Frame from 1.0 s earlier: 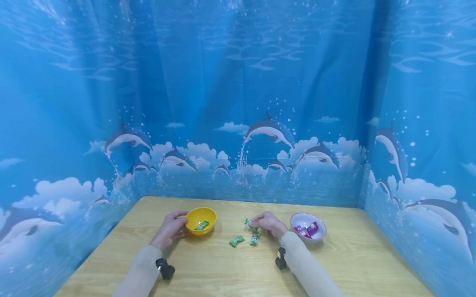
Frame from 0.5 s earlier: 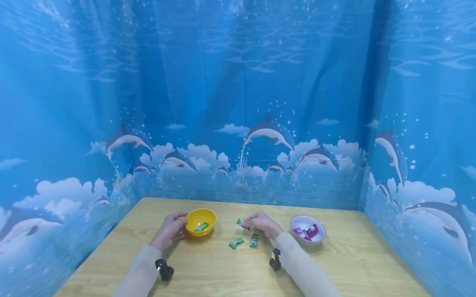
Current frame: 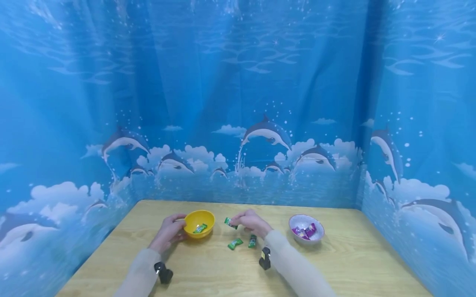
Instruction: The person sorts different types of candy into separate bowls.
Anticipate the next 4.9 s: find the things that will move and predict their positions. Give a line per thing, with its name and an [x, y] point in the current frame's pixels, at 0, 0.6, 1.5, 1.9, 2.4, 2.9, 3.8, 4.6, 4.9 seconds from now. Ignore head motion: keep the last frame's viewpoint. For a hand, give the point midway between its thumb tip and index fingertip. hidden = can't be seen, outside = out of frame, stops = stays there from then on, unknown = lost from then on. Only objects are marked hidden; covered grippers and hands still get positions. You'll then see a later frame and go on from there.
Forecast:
green wrapped candy: [231, 223] [219, 224] [209, 224] [202, 228] stops
right hand: [229, 223] [217, 225] [209, 225] [211, 223] [217, 223] [230, 225] [250, 234] [252, 240] [252, 241]

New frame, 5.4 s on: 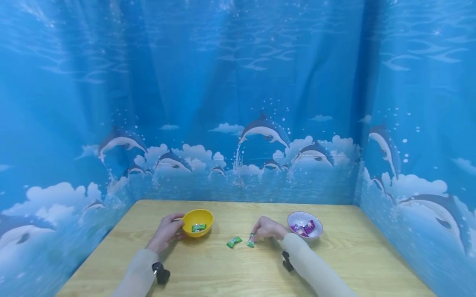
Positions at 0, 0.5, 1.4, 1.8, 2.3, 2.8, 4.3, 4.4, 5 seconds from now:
green wrapped candy: [251, 240] [250, 238] [236, 226] [226, 222] [216, 219] [210, 221] [193, 228] stops
right hand: [251, 239] [250, 238] [237, 228] [226, 225] [215, 219] [211, 219] [226, 233] [228, 235] [232, 240]

